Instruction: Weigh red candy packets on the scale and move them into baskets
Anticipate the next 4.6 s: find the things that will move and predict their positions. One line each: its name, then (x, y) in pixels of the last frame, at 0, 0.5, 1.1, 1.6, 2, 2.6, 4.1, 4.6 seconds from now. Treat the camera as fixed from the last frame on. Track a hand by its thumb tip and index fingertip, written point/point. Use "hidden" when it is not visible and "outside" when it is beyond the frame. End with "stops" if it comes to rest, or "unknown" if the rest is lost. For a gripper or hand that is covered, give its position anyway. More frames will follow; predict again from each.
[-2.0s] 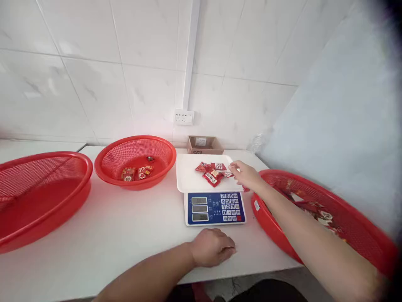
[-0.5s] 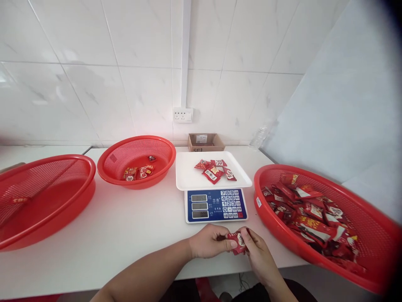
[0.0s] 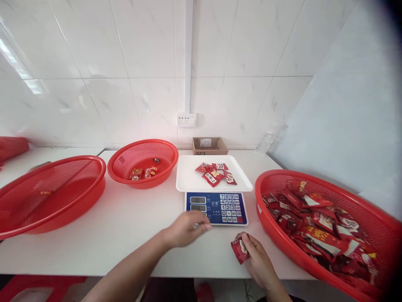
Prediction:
red plastic basket: (143, 163) (145, 163) (140, 177) (104, 234) (89, 253) (27, 218) stops
red plastic basket: (49, 194) (49, 194) (49, 194) (49, 194) (116, 164) (137, 157) (139, 163) (139, 163)
red candy packet with white logo: (241, 249) (236, 252) (236, 253) (236, 252) (234, 252) stops
handful of red candy packets: (209, 174) (209, 174) (209, 174) (209, 174) (209, 174) (209, 174) (164, 155) (152, 171)
left hand: (210, 224)/(210, 230) (151, 166)/(149, 168) (128, 189)/(124, 189) (100, 187)/(95, 191) (107, 186)/(113, 176) (143, 178)/(139, 170) (175, 149)/(175, 143) (220, 169)/(215, 157)
right hand: (242, 233)/(240, 247) (238, 238)/(237, 249) (239, 239)/(237, 250) (239, 239)/(237, 250) (237, 238)/(234, 248) stops

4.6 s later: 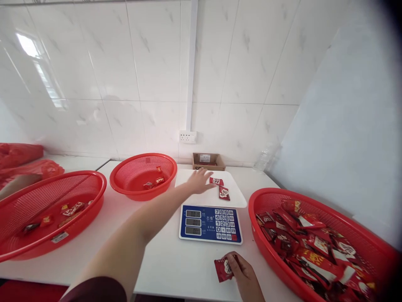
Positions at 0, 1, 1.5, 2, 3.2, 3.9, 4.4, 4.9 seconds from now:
red candy packet with white logo: (224, 268) (222, 271) (276, 229) hidden hidden hidden hidden hidden
pair of red candy packets: (220, 187) (161, 172) (159, 181) stops
left hand: (215, 184)/(212, 172) (173, 168)/(169, 164) (193, 235)/(196, 234) (195, 238)/(199, 238) (191, 234)/(195, 237) (194, 237)/(198, 239) stops
right hand: (227, 254)/(226, 266) (224, 254)/(223, 267) (278, 218)/(273, 223) unknown

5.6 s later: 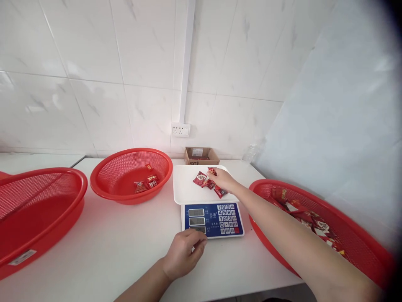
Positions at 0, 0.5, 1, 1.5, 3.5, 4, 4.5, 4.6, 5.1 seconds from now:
small red candy packets: (212, 173) (213, 178) (212, 181) (209, 184) (204, 187) stops
left hand: (203, 241)/(207, 243) (205, 245)/(210, 247) (204, 245)/(210, 247) (205, 245)/(210, 247) (214, 272)/(220, 264) stops

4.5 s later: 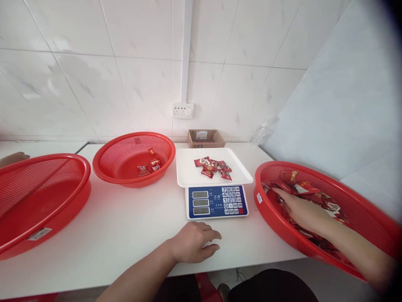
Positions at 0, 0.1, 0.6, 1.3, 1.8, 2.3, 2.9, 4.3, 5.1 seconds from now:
red plastic basket: (38, 200) (38, 200) (38, 200) (38, 200) (38, 200) (38, 200) (38, 200) (70, 168) (132, 172)
red plastic basket: (134, 159) (134, 159) (134, 159) (134, 159) (134, 159) (134, 159) (134, 159) (96, 262) outside
dark red candy packet: hidden hidden (279, 182) (232, 170) (226, 173) (228, 169) (240, 216) (249, 237) (248, 237)
left hand: (217, 249)/(222, 240) (217, 249)/(222, 240) (217, 247)/(222, 239) (216, 245)/(220, 238) (216, 244)/(220, 237) (216, 246)/(221, 238) (216, 245)/(221, 238) (76, 198)/(95, 178) (105, 199)/(116, 175)
right hand: (281, 201)/(273, 188) (281, 199)/(273, 188) (271, 182)/(271, 178) (229, 171)/(226, 164) (224, 178)/(223, 169) (232, 175)/(228, 172) (242, 211)/(237, 206) (250, 227)/(240, 225) (247, 226)/(240, 224)

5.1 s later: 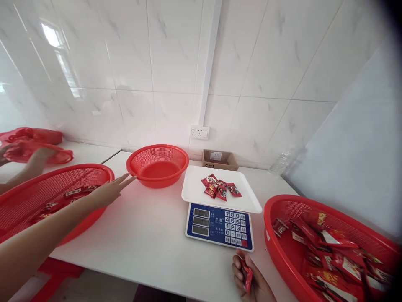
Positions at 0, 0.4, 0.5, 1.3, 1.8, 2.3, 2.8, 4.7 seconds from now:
three red candy packets: (220, 186) (220, 186) (220, 186) (220, 186) (220, 186) (213, 184) (211, 183) (148, 187)
small red candy packets: (212, 190) (212, 190) (212, 190) (212, 190) (212, 190) (211, 190) (211, 189) (146, 185)
dark red candy packet: (246, 273) (238, 263) (237, 263) (219, 189) (184, 161) (139, 189) stops
left hand: (123, 195)/(135, 178) (144, 184)/(145, 171) (146, 182)/(147, 178) (172, 231)/(179, 230) (175, 222)/(177, 227) (176, 223)/(178, 229) (177, 223)/(179, 230) (177, 219)/(177, 227)
right hand: (244, 258)/(238, 255) (242, 257)/(236, 249) (239, 258)/(235, 247) (215, 189)/(220, 187) (193, 162)/(197, 156) (212, 196)/(209, 189) (206, 192)/(207, 192) (219, 179)/(221, 174)

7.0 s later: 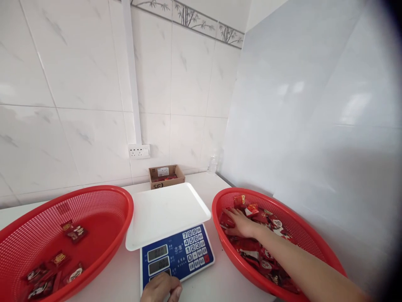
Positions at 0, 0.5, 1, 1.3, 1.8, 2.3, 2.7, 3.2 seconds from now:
few red and white candy packets: hidden hidden hidden hidden hidden (234, 221) (211, 194) (172, 204)

